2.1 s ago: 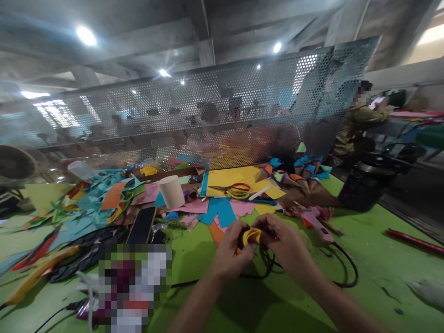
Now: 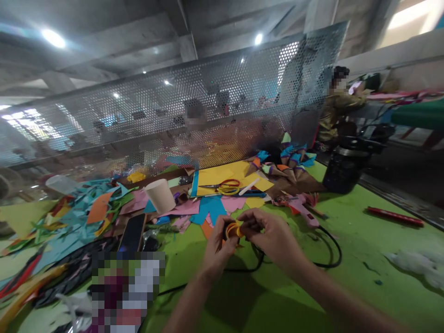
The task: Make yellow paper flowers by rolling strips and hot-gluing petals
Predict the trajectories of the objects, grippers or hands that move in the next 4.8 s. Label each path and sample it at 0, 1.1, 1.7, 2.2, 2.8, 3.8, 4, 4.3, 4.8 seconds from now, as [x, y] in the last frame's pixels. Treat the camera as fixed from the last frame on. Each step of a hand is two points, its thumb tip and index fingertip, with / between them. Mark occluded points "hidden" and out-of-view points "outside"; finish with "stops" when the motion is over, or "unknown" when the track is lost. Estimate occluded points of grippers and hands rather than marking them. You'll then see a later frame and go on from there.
rolled yellow paper flower: [234, 230] [238, 238] [225, 228] [230, 232] stops
pink hot glue gun: [302, 210] [302, 210] [302, 210] [302, 210] [302, 210] [302, 210] [302, 210] [296, 209] [313, 187]
left hand: [238, 232]/[236, 227] [243, 240]/[240, 234] [227, 227]/[232, 227] [234, 233]/[233, 230] [238, 233]/[236, 230] [236, 236]/[233, 226] [236, 236]/[234, 227] [237, 240]/[236, 229] [234, 236]/[232, 227]
right hand: [243, 229]/[238, 222] [250, 233]/[243, 233] [245, 224]/[239, 225] [242, 231]/[242, 235] [240, 232]/[235, 227] [264, 210]/[256, 206] [294, 206]/[296, 207] [298, 214]/[309, 213] [316, 199]/[316, 192]

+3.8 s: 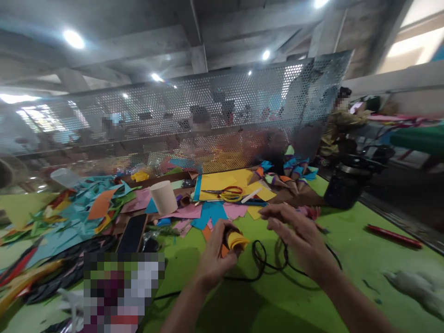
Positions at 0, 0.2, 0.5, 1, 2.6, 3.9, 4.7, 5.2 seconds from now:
rolled yellow paper flower: [235, 240] [235, 240] [237, 242] [234, 240] [239, 244] stops
pink hot glue gun: [309, 213] [309, 213] [301, 221] [319, 201] [282, 240] [279, 244] stops
left hand: [240, 243]/[237, 233] [240, 243]/[238, 234] [241, 247]/[240, 236] [238, 243]/[237, 233] [243, 252]/[239, 231] [244, 258]/[241, 234] [243, 250]/[239, 233] [242, 253]/[240, 234]
right hand: [270, 219]/[261, 215] [297, 217]/[299, 219] [300, 227]/[311, 226] [319, 212]/[319, 206] [289, 267]/[279, 240] [287, 268]/[278, 245] [282, 259]/[293, 267] [280, 261]/[289, 265]

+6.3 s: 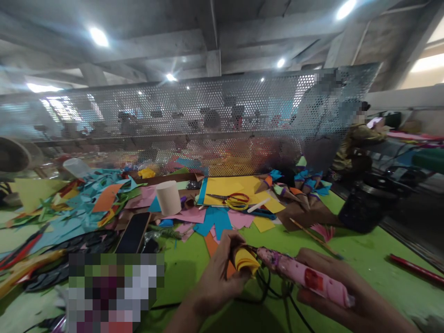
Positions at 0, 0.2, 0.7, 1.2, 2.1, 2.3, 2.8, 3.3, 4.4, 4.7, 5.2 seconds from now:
rolled yellow paper flower: [245, 260] [244, 259] [240, 255] [238, 255] [249, 266] [250, 265] [251, 267] [252, 268] [256, 272] [257, 274] [256, 277]
pink hot glue gun: [302, 275] [301, 273] [349, 250] [343, 265] [349, 268] stops
left hand: [250, 267]/[245, 248] [249, 266]/[245, 247] [246, 255]/[239, 241] [243, 259]/[239, 243] [252, 272]/[245, 248] [252, 273]/[246, 247] [254, 273]/[247, 246] [258, 277]/[250, 250] [261, 284]/[252, 254] [261, 285]/[255, 253] [265, 287]/[255, 258]
right hand: [297, 289]/[297, 286] [297, 290]/[299, 290] [336, 252]/[332, 263] [351, 266]/[383, 296] [256, 269]/[261, 276] [259, 269]/[260, 274] [272, 276]/[261, 268] [262, 257]/[262, 263] [262, 253]/[262, 265] [257, 255]/[258, 260] [255, 264]/[253, 267]

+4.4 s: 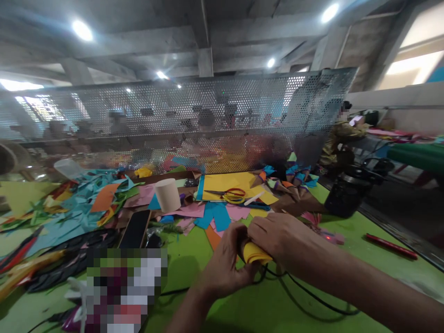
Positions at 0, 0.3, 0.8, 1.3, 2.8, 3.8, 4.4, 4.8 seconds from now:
rolled yellow paper flower: [255, 253] [256, 254] [255, 256] [248, 245] [247, 243] [250, 247] [251, 248] [246, 240]
left hand: [259, 263]/[251, 238] [260, 263]/[254, 237] [263, 264]/[254, 241] [253, 251]/[245, 235] [253, 249]/[246, 234] [254, 255]/[246, 234] [253, 258]/[246, 234] [250, 245]/[243, 231]
right hand: [260, 237]/[260, 246] [255, 238]/[257, 243] [254, 245]/[252, 248] [255, 224]/[251, 223] [266, 241]/[243, 248] [276, 246]/[249, 236] [279, 258]/[250, 240] [272, 245]/[254, 229]

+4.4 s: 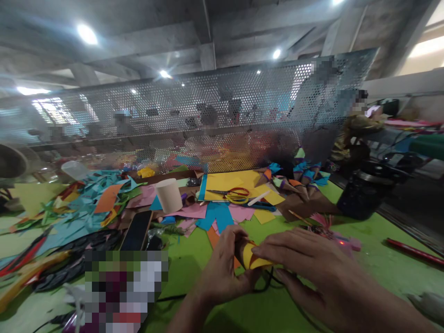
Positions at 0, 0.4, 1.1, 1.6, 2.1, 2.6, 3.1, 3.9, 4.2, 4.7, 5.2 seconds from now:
rolled yellow paper flower: [253, 256] [248, 247] [249, 247] [249, 253] [251, 255] [250, 257] [251, 256] [241, 240] [237, 236] [235, 238] [232, 233]
left hand: [256, 266]/[248, 239] [252, 252]/[245, 235] [253, 251]/[245, 238] [254, 261]/[247, 239] [254, 263]/[249, 240] [255, 267]/[250, 243] [255, 263]/[250, 241] [245, 246]/[239, 233] [239, 245]/[235, 230] [234, 245]/[238, 230] [234, 240]/[236, 229]
right hand: [284, 270]/[251, 249] [277, 254]/[255, 236] [257, 248]/[243, 236] [258, 244]/[255, 251] [259, 259]/[253, 254] [259, 251]/[257, 258] [259, 246]/[262, 256] [268, 246]/[262, 239] [256, 250]/[253, 250] [261, 246]/[256, 247] [260, 253]/[250, 248]

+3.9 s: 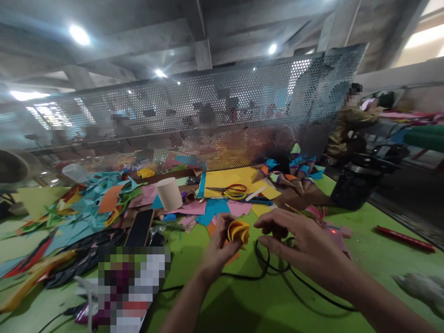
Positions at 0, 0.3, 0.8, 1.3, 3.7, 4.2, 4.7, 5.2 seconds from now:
rolled yellow paper flower: [238, 232] [234, 228] [232, 230] [230, 226] [231, 225] [234, 229] stops
left hand: [242, 237]/[236, 226] [237, 236]/[233, 223] [231, 236]/[235, 223] [231, 232]/[234, 222] [230, 230]/[234, 216] [235, 234]/[237, 222] stops
right hand: [262, 236]/[256, 229] [252, 240]/[249, 240] [256, 236]/[251, 237] [256, 243]/[246, 238] [333, 236]/[341, 240] [257, 243]/[242, 234] [253, 247]/[239, 233] [255, 246]/[243, 231]

